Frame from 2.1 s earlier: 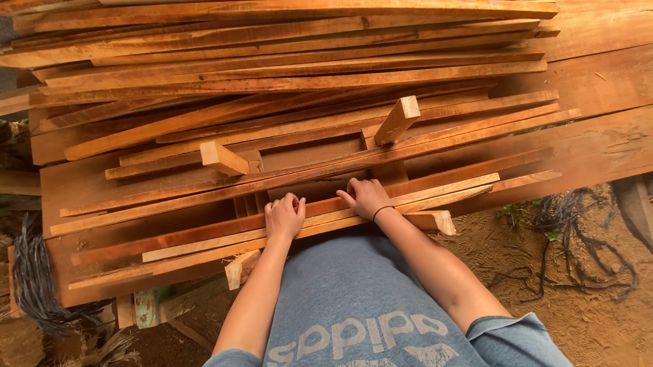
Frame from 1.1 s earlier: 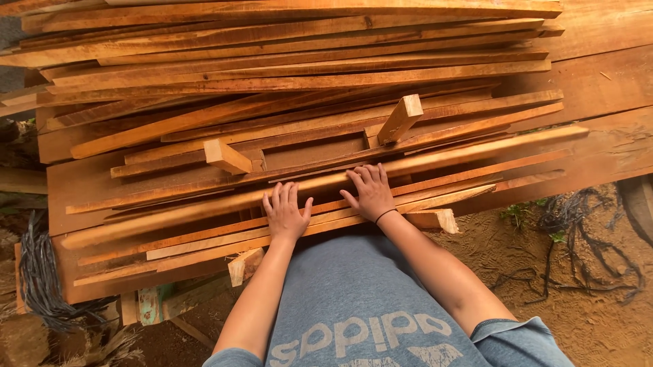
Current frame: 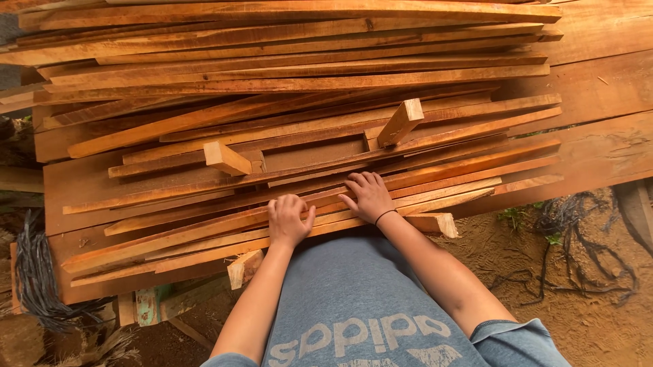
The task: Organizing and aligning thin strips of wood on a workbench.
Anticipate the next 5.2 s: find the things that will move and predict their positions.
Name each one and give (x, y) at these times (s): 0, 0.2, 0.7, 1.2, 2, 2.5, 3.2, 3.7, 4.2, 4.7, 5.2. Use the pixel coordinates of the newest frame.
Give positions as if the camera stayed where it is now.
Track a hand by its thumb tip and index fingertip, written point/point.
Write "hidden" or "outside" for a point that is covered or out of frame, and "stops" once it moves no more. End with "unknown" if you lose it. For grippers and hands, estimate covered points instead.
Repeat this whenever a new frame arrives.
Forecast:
long thick golden wood strip: (320, 199) (322, 200) (323, 205) (330, 218) stops
medium tapered wood strip: (306, 188) (306, 188) (306, 188) (306, 188) (306, 188) (306, 188) (315, 199) (313, 210) stops
left hand: (312, 209)/(303, 210) (309, 202)/(300, 194) (309, 204)/(305, 202) (316, 228)/(309, 218) (311, 204)/(304, 210) (314, 205)/(302, 193) (315, 203)/(301, 198) (301, 198)/(296, 208) (301, 206)/(298, 214) (301, 205)/(298, 209) (305, 205)/(305, 203)
right hand: (340, 196)/(346, 181) (341, 196)/(350, 185) (340, 204)/(346, 191) (343, 228)/(349, 206) (341, 193)/(353, 201) (340, 192)/(351, 173) (339, 191)/(353, 189) (342, 197)/(352, 194) (347, 197)/(356, 198) (338, 205)/(352, 196) (337, 203)/(345, 193)

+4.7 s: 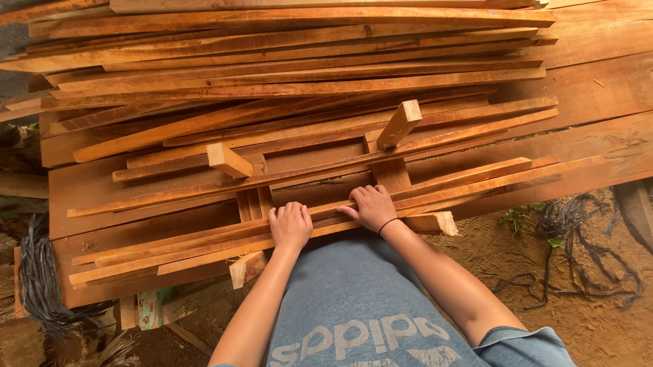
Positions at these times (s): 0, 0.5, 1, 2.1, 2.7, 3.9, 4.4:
left hand: (303, 208)/(300, 212) (307, 208)/(307, 206) (319, 220)/(314, 210) (308, 192)/(291, 175) stops
right hand: (341, 208)/(354, 199) (339, 206)/(347, 196) (342, 212)/(345, 199) (340, 186)/(349, 159) (339, 188)/(348, 161) (342, 190)/(344, 171) (338, 178)/(342, 161)

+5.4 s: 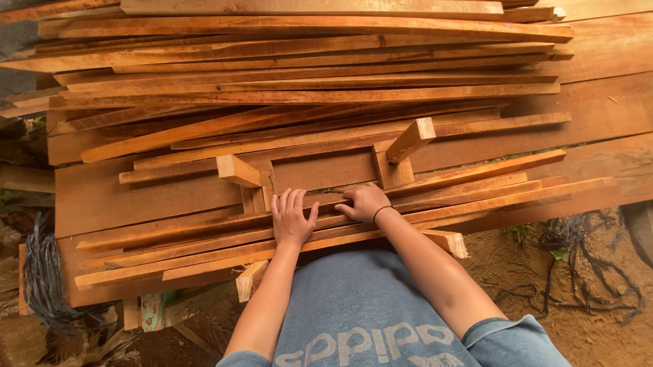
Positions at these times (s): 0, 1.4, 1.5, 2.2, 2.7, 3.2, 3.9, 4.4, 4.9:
medium pale wood strip: (342, 208) (324, 207) (324, 208) (323, 211) stops
long dark-faced wood strip: (324, 201) (327, 183) (327, 183) (327, 183) (327, 183) (327, 183) (325, 203) (329, 202) (331, 207)
left hand: (317, 204)/(304, 192) (311, 202)/(305, 205) (310, 203)/(305, 205) (308, 204)/(305, 216) (308, 204)/(304, 209) (308, 202)/(306, 210) (308, 201)/(300, 191) (310, 202)/(305, 204) (311, 203)/(304, 207)
right hand: (339, 207)/(346, 201) (336, 198)/(351, 199) (336, 197)/(350, 201) (339, 203)/(350, 206) (339, 200)/(357, 199) (348, 196)/(354, 198) (339, 200)/(348, 194) (340, 205)/(351, 198) (340, 206)/(349, 197)

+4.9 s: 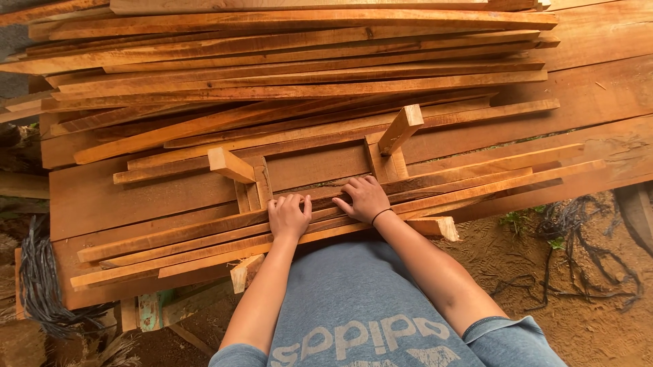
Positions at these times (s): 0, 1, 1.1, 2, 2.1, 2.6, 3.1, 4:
left hand: (307, 197)/(301, 202) (307, 200)/(306, 194) (307, 200)/(306, 198) (309, 204)/(306, 211) (309, 204)/(305, 200) (327, 225)/(311, 204) (312, 238)/(311, 201) (319, 240)/(309, 202)
right hand: (336, 199)/(344, 190) (334, 204)/(341, 188) (335, 202)/(343, 190) (337, 209)/(347, 206) (334, 211)/(338, 192) (332, 230)/(341, 198) (355, 231)/(340, 196) (353, 230)/(340, 196)

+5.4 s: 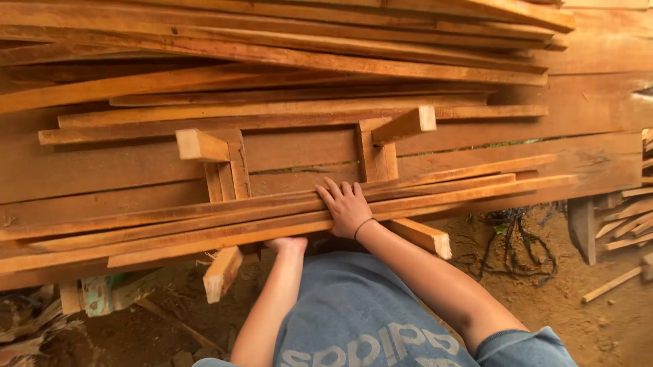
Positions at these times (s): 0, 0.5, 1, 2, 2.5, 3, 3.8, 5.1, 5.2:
short pointed wood strip: (301, 229) (287, 196) (283, 195) (317, 233) (316, 234) (308, 235) (314, 241) stops
long reddish wood strip: hidden hidden (284, 191) (315, 207) (315, 207) (315, 207) (308, 212) (306, 224) (309, 224)
long thick golden wood strip: (291, 221) (290, 187) (289, 185) (322, 192) stops
medium tapered wood strip: (278, 212) (286, 178) (284, 174) (300, 182) stops
long dark-faced wood strip: (281, 201) (285, 166) (287, 167) (313, 178) stops
left hand: (269, 214)/(279, 202) (272, 198)/(284, 190) (280, 198)/(292, 190) (296, 243)/(288, 232) (292, 225)/(283, 233) (289, 222)/(284, 238) (287, 223)/(277, 206) (295, 225)/(281, 214) (294, 229)/(281, 217)
right hand: (334, 229)/(320, 185) (339, 195)/(325, 154) (325, 194)/(310, 147) (336, 237)/(343, 224) (328, 223)/(340, 223) (327, 224)/(338, 225) (341, 214)/(348, 196) (336, 215)/(350, 208) (337, 212)/(348, 202)

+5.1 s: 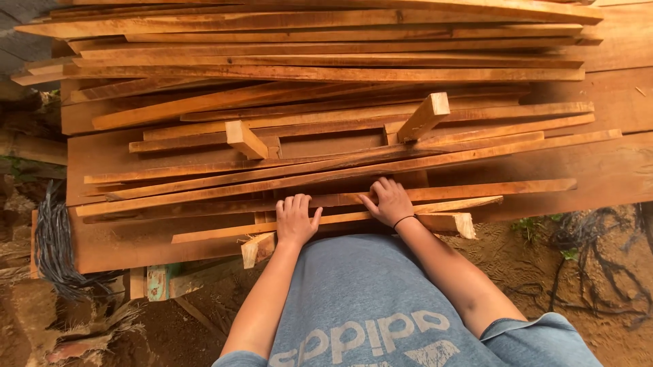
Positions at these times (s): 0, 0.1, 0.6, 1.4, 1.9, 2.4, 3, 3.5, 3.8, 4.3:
long thick golden wood strip: (347, 172) (347, 172) (347, 172) (347, 172) (347, 172) (346, 174) (345, 184) (347, 194) (347, 194) (346, 201)
left hand: (321, 209)/(309, 198) (321, 212)/(309, 201) (313, 205)/(305, 202) (315, 204)/(307, 211) (317, 205)/(305, 187) (319, 207)/(299, 182) (318, 209)/(303, 190) (319, 201)/(303, 194) (317, 198)/(306, 192) (319, 198)/(307, 204)
right hand: (361, 198)/(374, 193) (362, 196)/(372, 187) (361, 199)/(369, 194) (357, 202)/(370, 207) (358, 199)/(368, 170) (358, 192)/(371, 166) (361, 198)/(370, 178) (356, 197)/(368, 184) (356, 197)/(367, 180) (353, 196)/(366, 195)

